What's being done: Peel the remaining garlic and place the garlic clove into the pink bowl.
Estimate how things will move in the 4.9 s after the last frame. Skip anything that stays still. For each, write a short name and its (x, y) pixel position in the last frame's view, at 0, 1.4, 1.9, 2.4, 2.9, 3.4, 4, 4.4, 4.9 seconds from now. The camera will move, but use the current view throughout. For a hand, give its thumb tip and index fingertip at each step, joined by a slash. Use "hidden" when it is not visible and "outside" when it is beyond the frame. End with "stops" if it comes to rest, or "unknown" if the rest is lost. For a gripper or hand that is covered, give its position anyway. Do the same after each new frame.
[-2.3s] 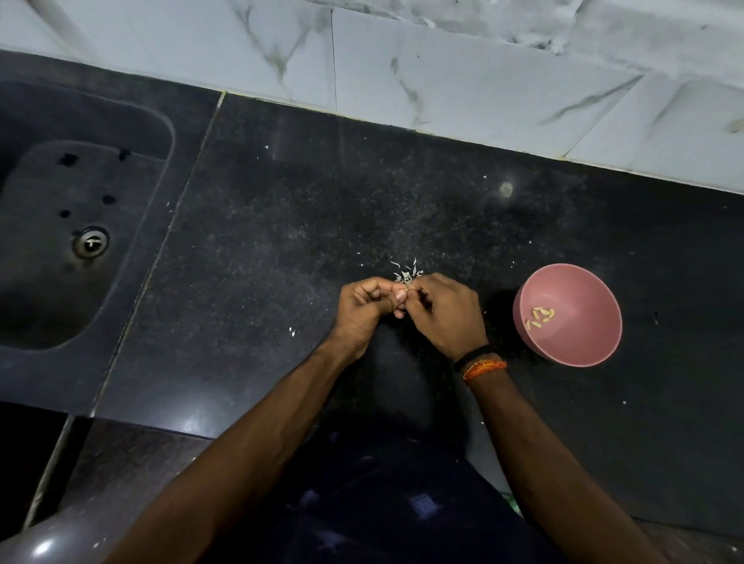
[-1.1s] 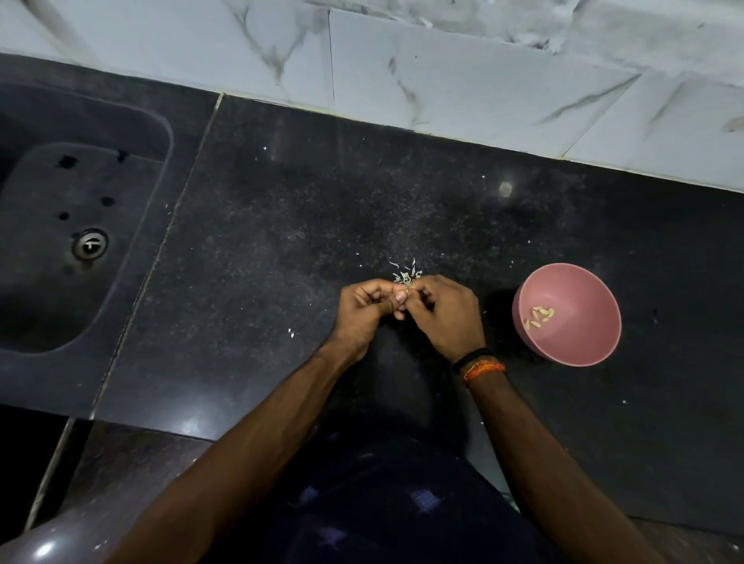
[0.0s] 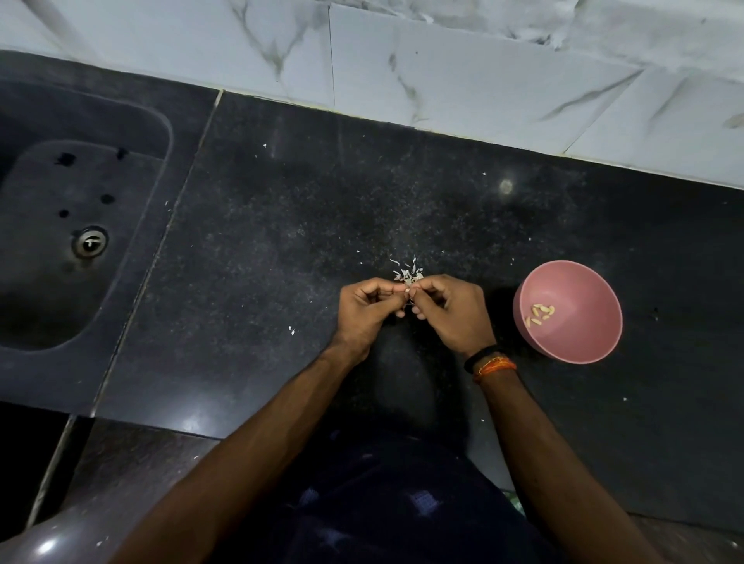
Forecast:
left hand: (405, 297)/(407, 290) (407, 295)/(409, 291) (402, 297)/(406, 288) (400, 296)/(405, 286) (398, 297)/(404, 285) (398, 293)/(405, 285) (399, 288)/(409, 290) stops
right hand: (413, 291)/(409, 290) (413, 291)/(411, 294) (416, 291)/(410, 293) (419, 287)/(414, 287) (416, 289)/(415, 292) (415, 289)/(406, 274) (415, 286)/(405, 278) (428, 282)/(416, 271) (411, 292)/(408, 283)

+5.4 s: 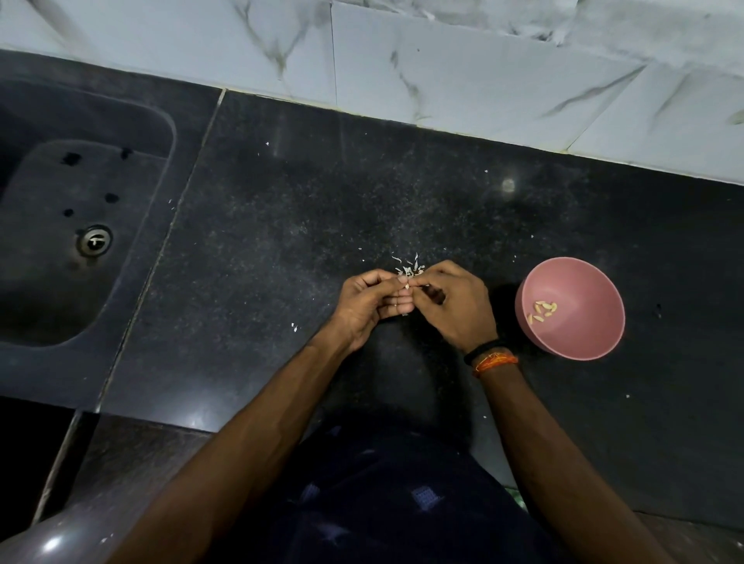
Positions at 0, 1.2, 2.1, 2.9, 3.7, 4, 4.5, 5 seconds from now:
left hand: (405, 283)/(406, 285) (411, 298)/(411, 291) (407, 298)/(413, 288) (399, 292)/(408, 283) (394, 288)/(400, 279) stops
right hand: (415, 290)/(411, 280) (422, 296)/(424, 296) (417, 294)/(419, 294) (420, 289)/(423, 290) (410, 294)/(408, 291) (422, 291)/(410, 278) stops

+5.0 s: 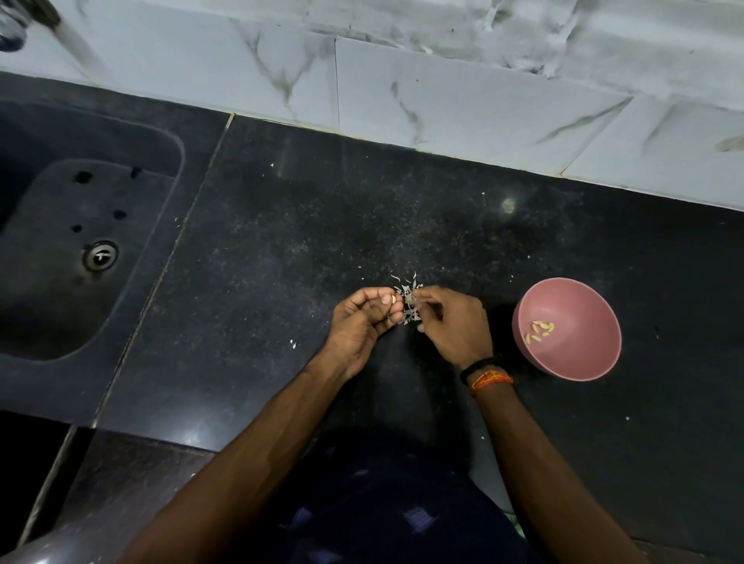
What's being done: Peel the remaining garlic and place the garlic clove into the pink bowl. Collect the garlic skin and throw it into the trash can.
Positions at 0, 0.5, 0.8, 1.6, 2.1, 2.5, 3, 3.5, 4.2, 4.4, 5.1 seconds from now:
small garlic clove: (393, 299) (409, 304) (427, 298) (461, 299) hidden hidden hidden hidden hidden hidden hidden
pile of papery garlic skins: (409, 300) (409, 300) (409, 300) (409, 300) (409, 300) (409, 300) (409, 300) (405, 302) (390, 306) (410, 308) (401, 310)
left hand: (390, 303)/(393, 294) (398, 313)/(403, 301) (388, 320)/(404, 293) (412, 297)/(401, 247) (467, 293)/(474, 289) (487, 297)/(501, 302) (419, 293)/(450, 275) (368, 291)/(380, 254) (361, 287)/(366, 256) (369, 289)/(368, 258) (370, 296)/(373, 263)
right hand: (425, 309)/(412, 295) (412, 310)/(405, 297) (430, 301)/(425, 292) (464, 303)/(460, 293) (547, 317)/(536, 310) (550, 332)/(546, 318) (497, 300)/(481, 286) (427, 285)/(417, 260) (408, 321)/(393, 297) (448, 308)/(436, 284) (411, 299)/(394, 291)

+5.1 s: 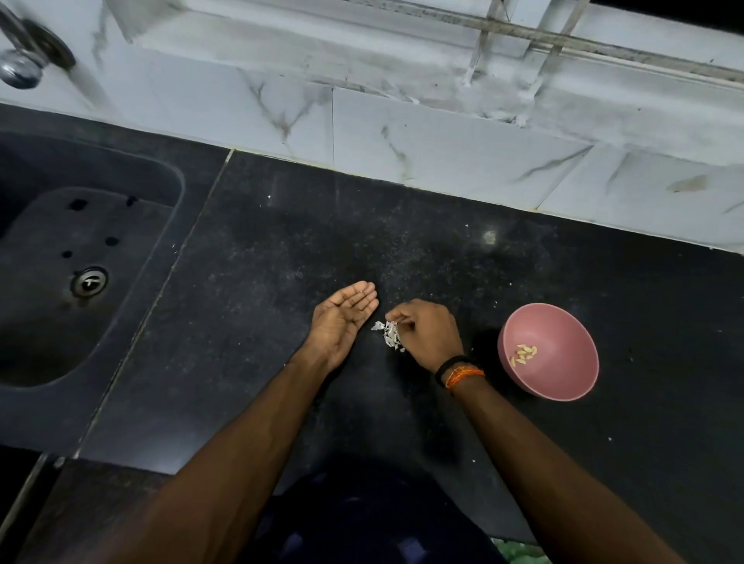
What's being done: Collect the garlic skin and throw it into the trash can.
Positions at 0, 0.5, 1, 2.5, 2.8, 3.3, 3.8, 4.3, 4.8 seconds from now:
pile of papery garlic skins: (392, 334) (394, 334) (395, 334) hidden (374, 318) (344, 317) (344, 315) (342, 315) (335, 314)
left hand: (363, 321)/(365, 289) (362, 319)/(368, 290) (346, 300)/(366, 286) (338, 295)/(364, 287) (336, 295)/(366, 289) (338, 299)/(368, 290) (338, 298)/(367, 290) (338, 297)/(367, 287) (331, 293)/(358, 283)
right hand: (402, 324)/(385, 316) (416, 327)/(402, 318) (400, 348)/(409, 319) (392, 335)/(393, 339) (372, 310)/(368, 303) (345, 309)/(336, 308) (348, 302)/(340, 300) (369, 301)/(350, 295) (424, 324)/(408, 312)

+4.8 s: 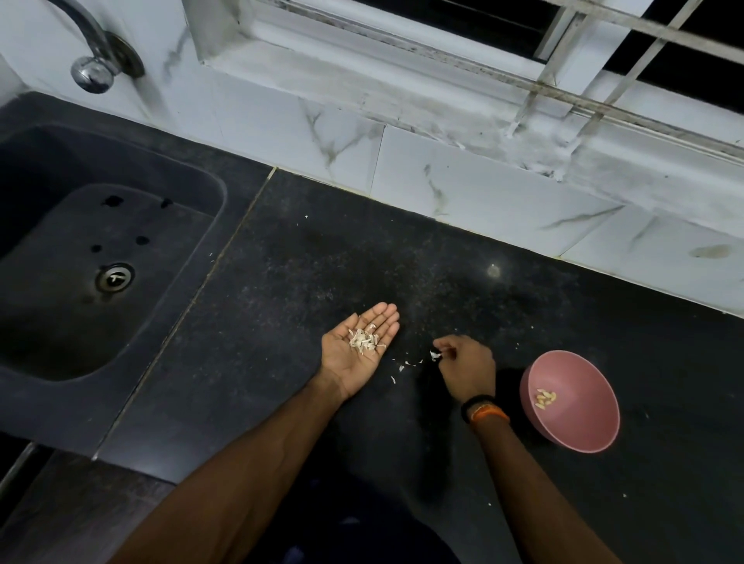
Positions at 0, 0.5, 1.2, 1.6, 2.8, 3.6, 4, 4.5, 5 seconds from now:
pile of papery garlic skins: (363, 338) (359, 338) (363, 339) (363, 339) (372, 342) (348, 334) (347, 339) (350, 344) (349, 352)
left hand: (362, 318)/(389, 311) (358, 315)/(384, 307) (360, 316)/(387, 309) (361, 318)/(388, 311) (373, 322)/(401, 321) (346, 314)/(372, 308) (345, 318)/(372, 313) (350, 324)/(377, 319) (349, 329)/(376, 324)
right hand: (449, 358)/(434, 345) (413, 371)/(401, 353) (402, 371)/(397, 368) (398, 369)/(396, 363) (398, 333)/(376, 329) (424, 379)/(408, 365) (385, 399)/(376, 387) (404, 392)/(395, 383) (379, 393)/(375, 398)

